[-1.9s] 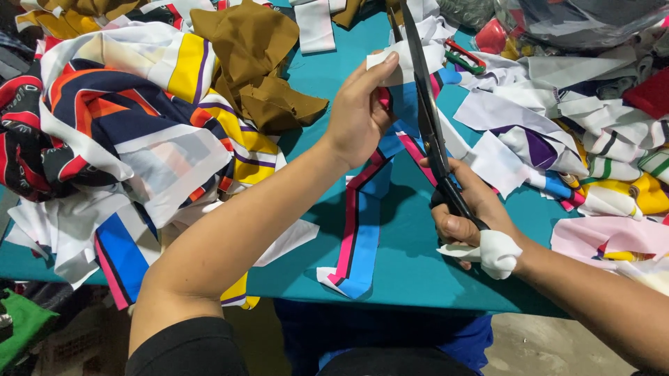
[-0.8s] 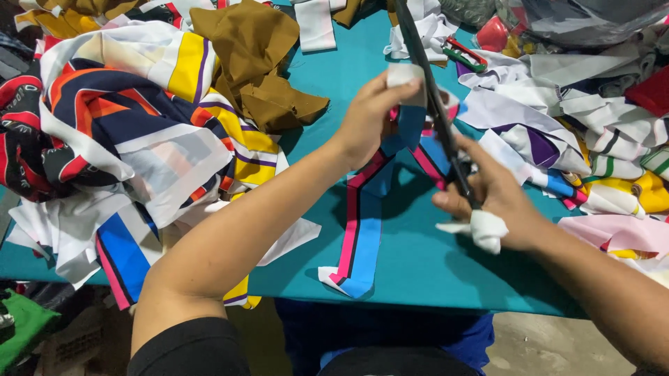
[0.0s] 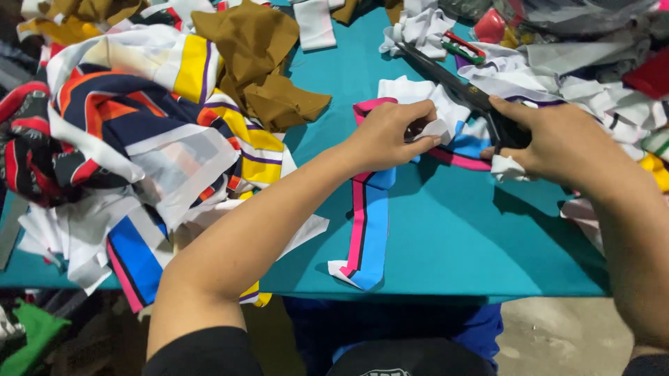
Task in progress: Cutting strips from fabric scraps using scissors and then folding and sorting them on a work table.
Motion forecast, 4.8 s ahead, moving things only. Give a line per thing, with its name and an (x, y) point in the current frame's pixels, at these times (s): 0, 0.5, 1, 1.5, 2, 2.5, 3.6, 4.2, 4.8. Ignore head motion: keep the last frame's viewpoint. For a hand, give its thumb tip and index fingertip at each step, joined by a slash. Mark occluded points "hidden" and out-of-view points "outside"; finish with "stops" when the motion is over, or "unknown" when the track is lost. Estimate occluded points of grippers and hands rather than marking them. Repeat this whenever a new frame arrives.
blue and pink striped fabric strip: (372, 188) (369, 188) (370, 184) (372, 188) (372, 185) (372, 187) (369, 180) (394, 169) (388, 174)
left hand: (439, 140)/(428, 133) (433, 141)/(419, 131) (434, 138)/(420, 130) (435, 139)/(420, 130) (438, 138)/(427, 132) (421, 139)/(431, 128) (497, 221)/(514, 190) (485, 219)/(466, 201) (434, 92)/(423, 53)
right hand: (490, 159)/(496, 98) (526, 149)/(534, 105) (523, 173)/(546, 129) (514, 172)/(526, 144) (494, 148)/(464, 137) (467, 108)/(457, 137) (369, 161)/(371, 170) (531, 68)/(535, 69) (490, 107)/(475, 95)

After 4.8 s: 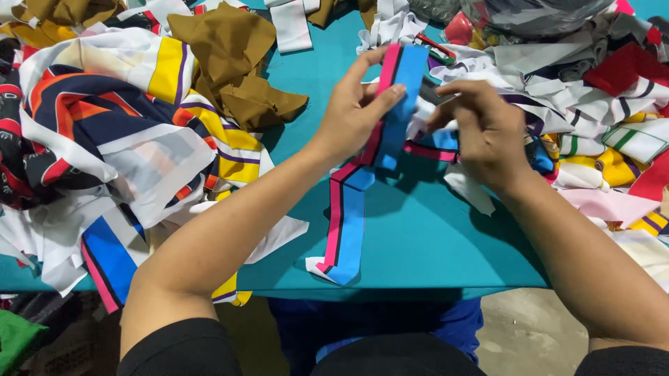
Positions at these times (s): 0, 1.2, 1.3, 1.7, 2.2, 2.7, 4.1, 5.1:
blue and pink striped fabric strip: (361, 169) (377, 175) (396, 185) (374, 177) (373, 175) (374, 176) (401, 169) (398, 162)
left hand: (401, 89)/(392, 53) (403, 106)/(403, 94) (383, 85)/(382, 67) (377, 119)/(393, 112) (378, 118)/(397, 111) (392, 134)/(402, 125) (405, 105)/(413, 99) (392, 113)/(419, 97)
right hand: (454, 104)/(441, 93) (423, 139)/(411, 102) (422, 147)/(410, 135) (414, 162)/(403, 153) (444, 126)/(429, 87) (435, 118)/(434, 155) (418, 128)/(416, 119) (405, 150)/(401, 155)

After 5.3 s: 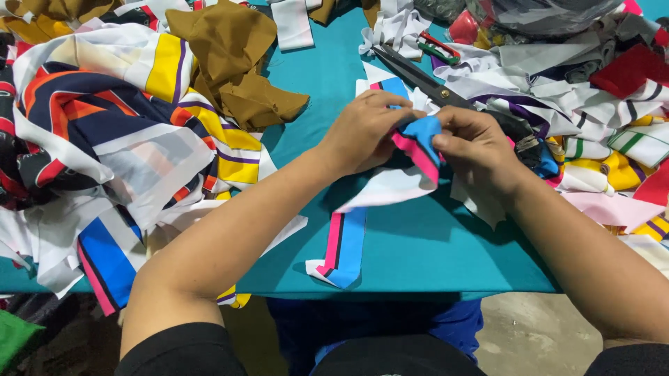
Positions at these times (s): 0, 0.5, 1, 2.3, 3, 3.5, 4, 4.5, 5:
blue and pink striped fabric strip: (420, 159) (423, 152) (413, 158) (398, 132) (411, 171) (398, 157) (401, 165) (408, 170) (364, 148)
left hand: (398, 132)/(417, 114) (407, 113)/(427, 86) (431, 136)/(445, 110) (354, 137)/(379, 85) (570, 103)/(565, 135) (415, 185)/(430, 114) (357, 153)/(373, 142) (383, 165)/(391, 154) (360, 121)/(384, 118)
right hand: (432, 138)/(421, 140) (434, 141)/(423, 104) (417, 162)/(410, 113) (420, 145)/(416, 141) (391, 178)/(413, 187) (407, 144)/(407, 148) (467, 117)/(437, 99) (427, 127)/(433, 87) (403, 155)/(401, 126)

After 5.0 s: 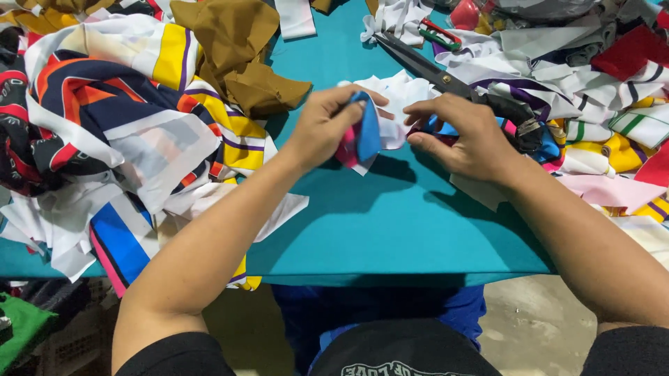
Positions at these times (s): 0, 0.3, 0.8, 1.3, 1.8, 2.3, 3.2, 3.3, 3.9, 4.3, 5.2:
blue and pink striped fabric strip: (366, 131) (377, 131) (384, 116) (384, 121) (395, 134) (391, 104) (371, 87) (373, 85) (417, 149) (394, 120) (374, 134)
left hand: (362, 103)/(386, 99) (366, 101)/(388, 99) (378, 127)/(382, 58) (386, 117)/(388, 108) (380, 121)/(387, 119) (332, 65)/(336, 77) (344, 82)/(350, 71) (332, 72)/(337, 62) (409, 153)/(411, 100) (393, 134)/(397, 134) (347, 113)/(312, 99)
right hand: (405, 137)/(403, 108) (415, 125)/(407, 101) (431, 113)/(427, 102) (436, 101)/(426, 87) (430, 109)/(457, 115) (428, 133)/(426, 128) (445, 135)/(444, 118) (455, 131)/(452, 107) (439, 134)/(426, 87) (440, 134)/(423, 87) (494, 62)/(486, 40)

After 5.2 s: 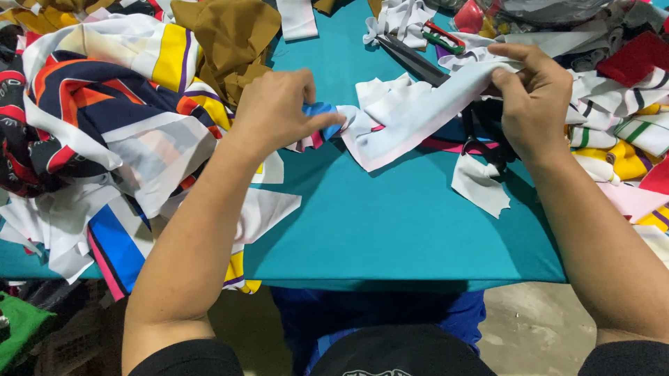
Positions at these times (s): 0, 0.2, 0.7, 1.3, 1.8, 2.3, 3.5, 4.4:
blue and pink striped fabric strip: (374, 141) (376, 144) (340, 27) (415, 90) (378, 77) (374, 76) (336, 72) (351, 88)
left hand: (347, 119)/(312, 105) (322, 145)/(315, 115) (231, 31)/(242, 22) (311, 89)/(317, 64) (201, 34)/(198, 7) (341, 121)/(333, 97) (435, 108)/(422, 100) (460, 110)/(453, 110)
right hand: (496, 70)/(488, 47) (502, 64)/(491, 53) (559, 31)/(603, 6) (646, 24)/(637, 20) (654, 24)/(642, 26) (611, 25)/(653, 3) (450, 98)/(474, 58) (455, 87)/(451, 77)

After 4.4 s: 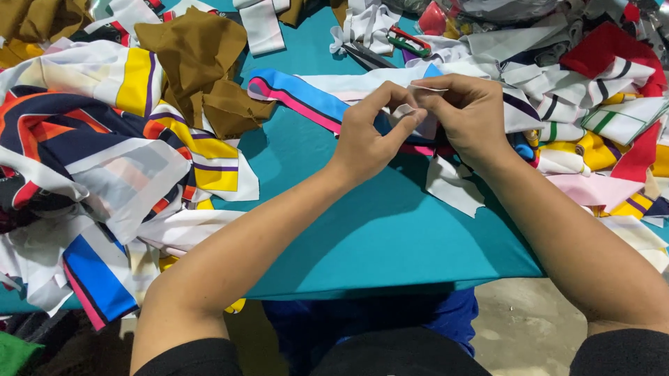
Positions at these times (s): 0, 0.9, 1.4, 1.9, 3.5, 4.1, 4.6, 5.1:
blue and pink striped fabric strip: (314, 99) (308, 102) (306, 103) (304, 103) (400, 115) (441, 126) (463, 120) (447, 113)
left hand: (421, 114)/(414, 115) (406, 96)/(398, 90) (402, 98)/(397, 93) (401, 98)/(385, 88) (190, 163)/(199, 175) (303, 178)/(309, 158) (311, 177)/(321, 160) (290, 197)/(298, 187)
right hand: (418, 91)/(413, 81) (423, 84)/(410, 83) (421, 90)/(408, 98) (409, 101)/(398, 89) (617, 32)/(596, 40) (598, 59)/(595, 49) (620, 35)/(623, 26) (601, 8)/(601, 2)

